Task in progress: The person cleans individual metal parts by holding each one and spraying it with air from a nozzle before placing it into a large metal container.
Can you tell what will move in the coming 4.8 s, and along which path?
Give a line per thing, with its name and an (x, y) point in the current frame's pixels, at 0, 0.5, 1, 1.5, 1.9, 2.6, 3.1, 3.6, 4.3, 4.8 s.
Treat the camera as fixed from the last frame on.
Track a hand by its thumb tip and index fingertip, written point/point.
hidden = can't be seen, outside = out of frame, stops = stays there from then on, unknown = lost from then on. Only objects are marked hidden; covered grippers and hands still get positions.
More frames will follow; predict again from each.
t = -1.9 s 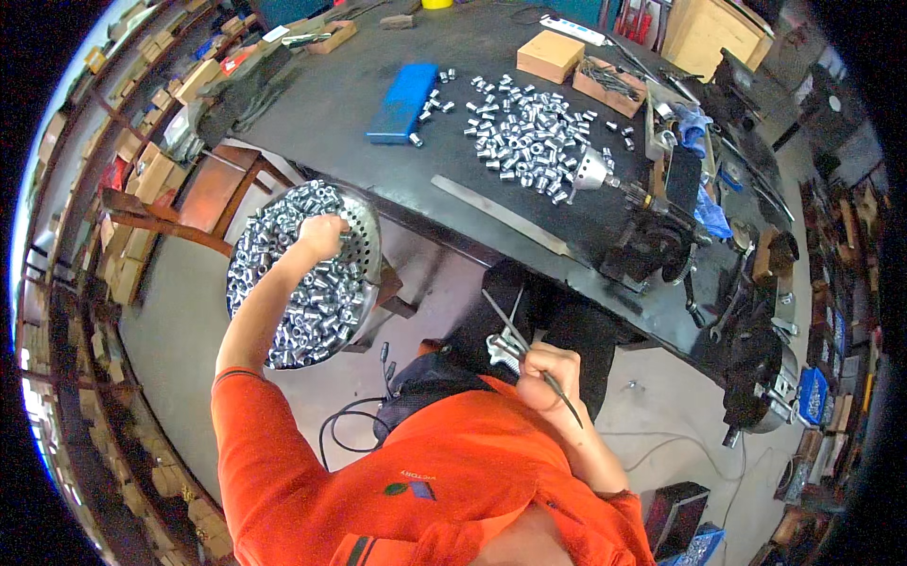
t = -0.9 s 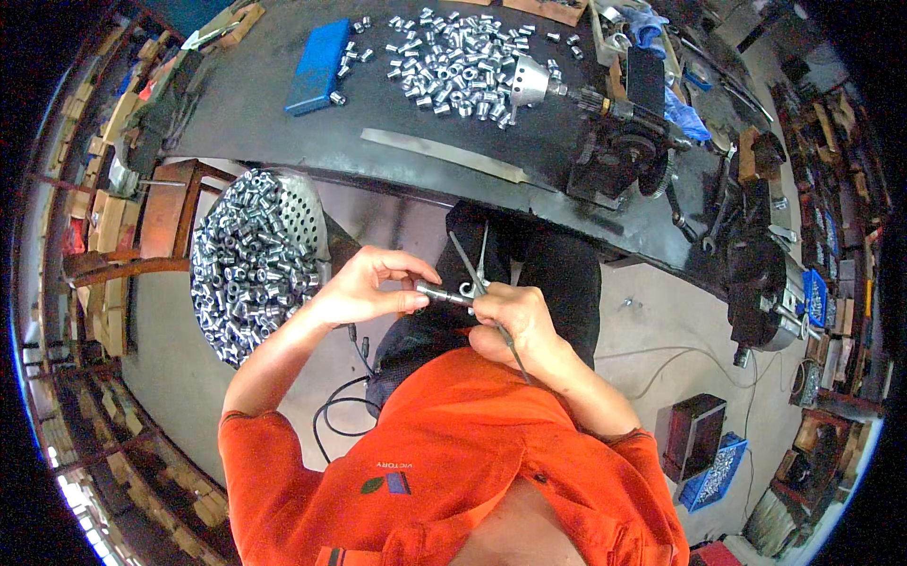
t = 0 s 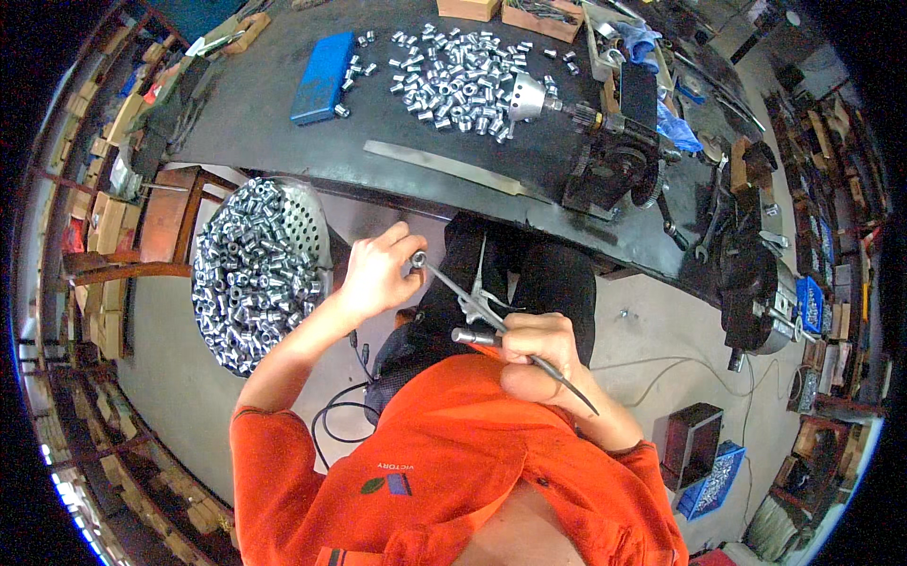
thin metal file: (510, 335) (492, 320) (538, 302) (523, 302) (533, 307) (509, 308) (487, 304) (509, 302) (498, 323) (552, 297)
cylindrical steel plug gauge: (479, 337) (450, 301) (518, 299) (503, 302) (511, 302) (477, 302) (458, 294) (476, 291) (449, 305) (531, 295)
small steel sleeve: (418, 260) (448, 267) (467, 69) hidden hidden hidden hidden hidden hidden hidden
small steel sleeve: hidden hidden hidden hidden hidden (391, 257) (439, 289) (444, 274) (448, 274) (470, 109)
left hand: (417, 267)/(420, 247) (442, 279)/(450, 255) (478, 83)/(473, 66) (264, 205)/(261, 200) (281, 208)/(278, 206) (400, 274)/(399, 255) (435, 299)/(440, 282) (449, 290)/(456, 278) (442, 287)/(449, 262) (475, 116)/(473, 94)
right hand: (500, 376)/(530, 359) (475, 334)/(492, 325) (536, 319)/(554, 330) (519, 324)/(537, 327) (525, 327)/(542, 329) (496, 339)/(522, 330) (474, 331)/(489, 322) (494, 330)/(515, 321) (477, 334)/(494, 328) (544, 317)/(559, 325)

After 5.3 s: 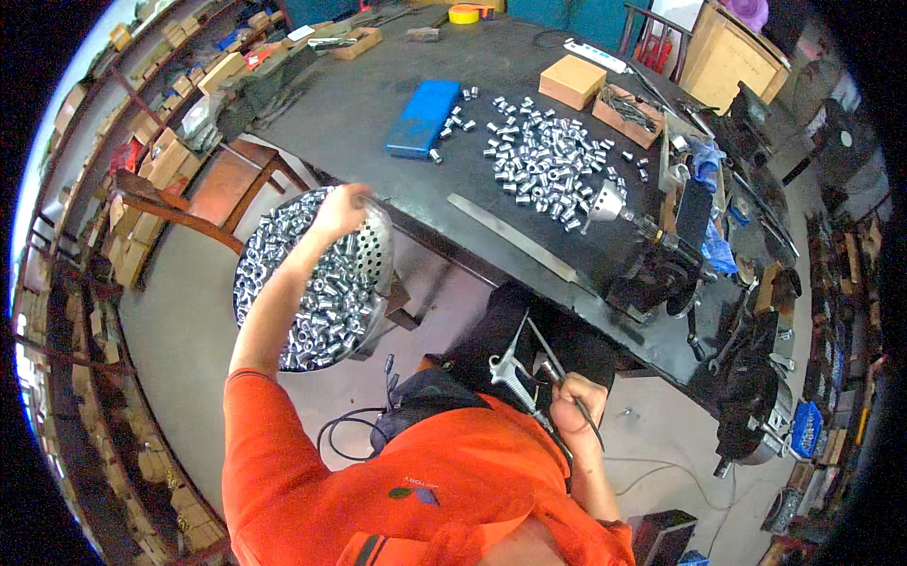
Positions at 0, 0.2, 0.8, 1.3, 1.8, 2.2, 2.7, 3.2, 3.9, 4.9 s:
thin metal file: (565, 379) (561, 380) (542, 382) (543, 382) (534, 385) (547, 413) (532, 404) (565, 390) (553, 395) (556, 389)
cylindrical steel plug gauge: (548, 371) (544, 371) (519, 370) (516, 367) (511, 371) (518, 410) (492, 382) (539, 376) stops
small steel sleeve: hidden hidden (401, 247) (481, 343) (493, 357) (474, 327) (483, 341) (518, 257) hidden hidden
left hand: (362, 211)/(371, 197) (357, 221)/(344, 215) (407, 248)/(404, 244) (475, 327)/(488, 342) (492, 368)/(502, 358) (473, 334)/(481, 320) (479, 352)/(489, 333) (516, 263)/(524, 249) (380, 205)/(387, 193) (365, 231)/(362, 221)
right hand: (556, 396)/(571, 402) (550, 395)/(564, 400) (526, 403)/(547, 404) (524, 405)/(545, 402) (516, 407)/(534, 402) (531, 444)/(560, 436) (509, 415)/(529, 411) (545, 409)/(561, 411) (533, 408)/(554, 417) (545, 404)/(559, 407)

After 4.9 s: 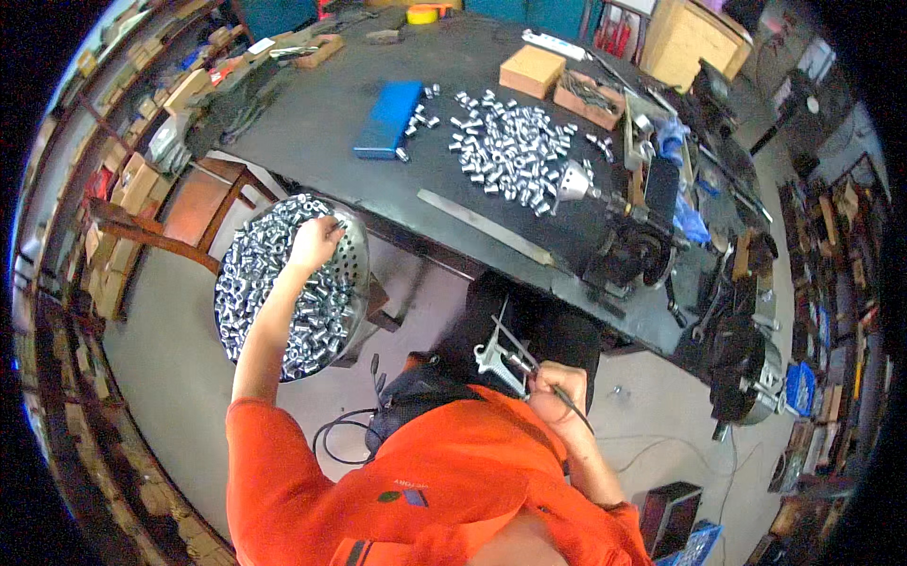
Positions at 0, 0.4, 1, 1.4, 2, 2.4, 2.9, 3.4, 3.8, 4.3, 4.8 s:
thin metal file: (544, 372) (528, 376) (513, 370) (514, 381) (522, 407) (501, 384) (540, 374) (529, 374) (536, 376) (534, 376) (528, 379)
cylindrical steel plug gauge: (520, 365) (499, 367) (488, 365) (485, 366) (490, 407) (468, 369) (517, 369) (506, 372) (513, 371) (511, 370) (499, 368)
small steel sleeve: hidden (458, 340) (465, 355) (466, 355) (448, 336) (474, 344) (510, 147) hidden hidden hidden hidden
left hand: (341, 234)/(337, 226) (446, 335)/(464, 331) (460, 338)/(470, 354) (469, 367)/(474, 351) (445, 343)/(451, 328) (471, 355)/(479, 337) (515, 164)/(516, 146) (322, 250)/(320, 243) (328, 255)/(324, 249) (322, 256)/(326, 253) (407, 305)/(410, 290)
right hand: (534, 388)/(549, 390) (512, 402)/(533, 396) (503, 400)/(517, 392) (502, 402)/(517, 395) (512, 438)/(538, 425) (485, 399)/(501, 393) (531, 394)/(548, 401) (518, 396)/(538, 397) (527, 394)/(542, 398) (519, 397)/(537, 398) (510, 402)/(532, 397)

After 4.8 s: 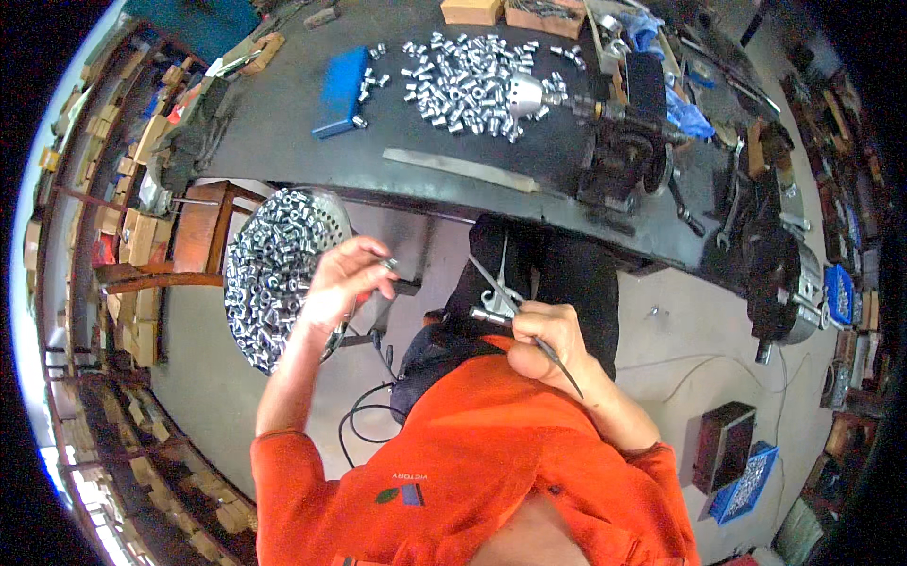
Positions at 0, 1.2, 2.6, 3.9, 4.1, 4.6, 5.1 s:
thin metal file: (526, 323) (496, 345) (532, 321) (526, 325) (517, 325) (507, 321) (515, 320)
cylindrical steel plug gauge: (492, 317) (470, 342) (507, 332) (498, 324) (483, 321) (476, 316) (485, 311)
small steel sleeve: (388, 265) (444, 334) (456, 202) hidden hidden hidden hidden
small steel sleeve: hidden hidden hidden hidden (387, 264) (443, 306) (463, 299)
left hand: (385, 272)/(386, 256) (452, 347)/(456, 329) (458, 211)/(456, 196) (334, 220)/(334, 214) (379, 257)/(390, 249) (445, 318)/(448, 299) (464, 312)/(467, 291)
right hand: (511, 352)/(535, 343) (488, 374)/(497, 362) (526, 362)/(552, 357) (508, 357)/(537, 348) (502, 356)/(530, 344) (496, 351)/(511, 339) (502, 345)/(514, 337)

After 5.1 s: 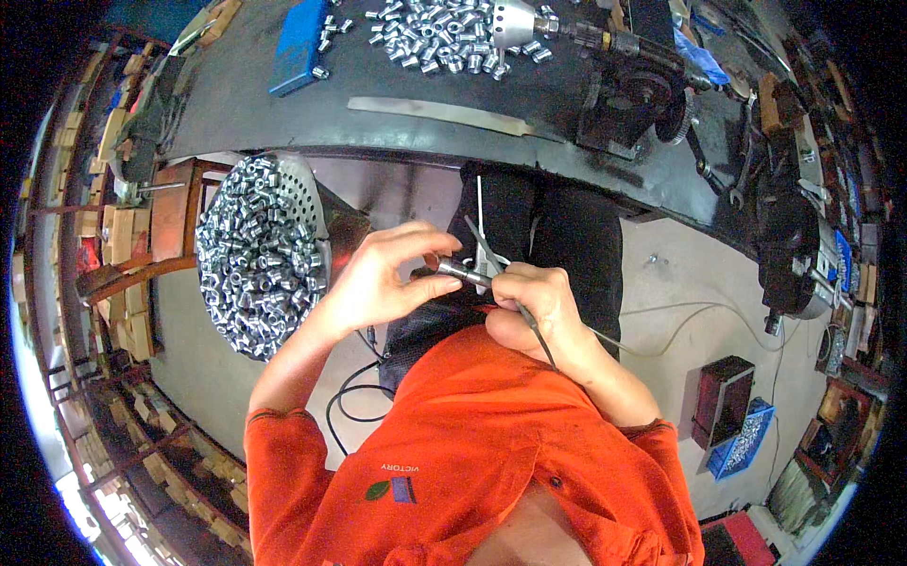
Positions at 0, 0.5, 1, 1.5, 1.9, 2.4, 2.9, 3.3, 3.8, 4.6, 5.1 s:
thin metal file: (510, 287) (534, 304) (495, 302) (548, 271) (537, 274) (532, 278) (520, 281) (513, 282) (496, 276) (504, 277) (543, 265)
cylindrical steel plug gauge: (475, 279) (495, 302) (446, 294) (512, 266) (509, 275) (501, 274) (485, 279) (467, 271) (462, 272) (471, 268) (516, 269)
small steel sleeve: (448, 266) (411, 234) (441, 246) (436, 49) hidden hidden hidden hidden hidden hidden hidden
small steel sleeve: hidden hidden hidden hidden hidden hidden (319, 208) (409, 262) (438, 255) (446, 257) (440, 198)
left hand: (450, 282)/(452, 257) (415, 240)/(416, 219) (438, 256)/(444, 231) (443, 61)/(436, 41) (291, 157)/(293, 139) (291, 198)/(283, 200) (304, 202)/(321, 194) (411, 230)/(428, 239) (450, 246)/(444, 230) (449, 262)/(458, 252) (441, 188)/(447, 193)
right hand: (497, 317)/(511, 307) (515, 346)/(551, 328) (481, 329)/(502, 314) (541, 291)/(565, 300) (537, 297)/(555, 299) (523, 306)/(545, 305) (510, 314)/(533, 305) (494, 314)/(516, 302) (484, 312)/(500, 301) (489, 302)/(507, 293) (535, 305)/(541, 293)

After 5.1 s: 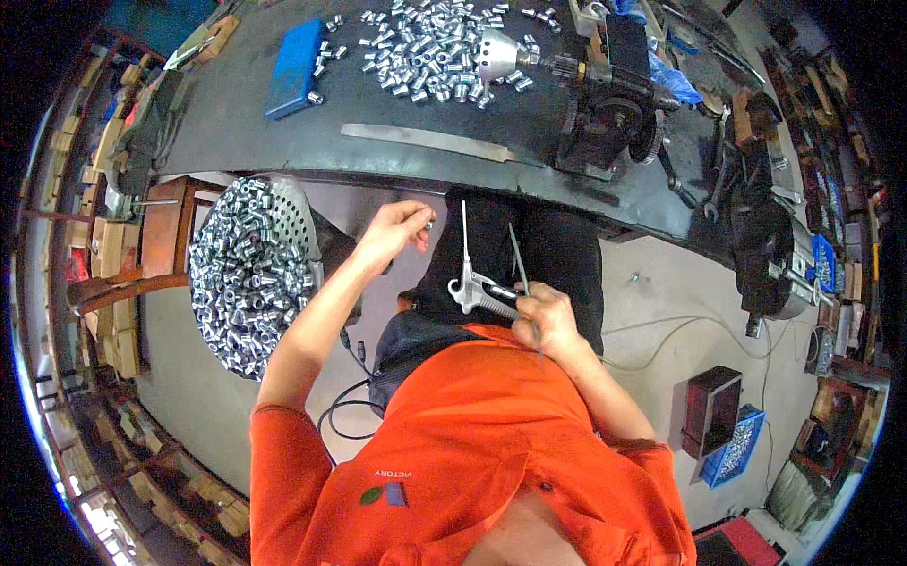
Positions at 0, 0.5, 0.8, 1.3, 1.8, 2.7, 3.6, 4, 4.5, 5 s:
thin metal file: (526, 284) (521, 304) (522, 304) (522, 304) (524, 305) (514, 290) (510, 312) (550, 279) (552, 286) (548, 288)
cylindrical steel plug gauge: (500, 289) (498, 303) (497, 303) (500, 306) (500, 305) (486, 285) (463, 298) (519, 275) (532, 281) (528, 284)
silver air blow gun: (472, 293) (467, 312) stops
small steel sleeve: (428, 222) (439, 196) (442, 211) (440, 210) (446, 213) (462, 270) (454, 250) (466, 168) hidden hidden
left hand: (429, 212)/(434, 217) (442, 191)/(441, 204) (450, 205)/(447, 213) (448, 202)/(440, 215) (460, 207)/(451, 217) (474, 278)/(483, 273) (453, 262)/(456, 240) (462, 174)/(466, 151) (306, 145)/(312, 128) (304, 249)/(287, 250)
right hand: (520, 322)/(524, 311) (514, 332)/(520, 324) (514, 333)/(524, 328) (515, 334)/(525, 329) (517, 332)/(526, 328) (499, 314)/(513, 312) (488, 332)/(510, 321) (537, 305)/(555, 309) stops

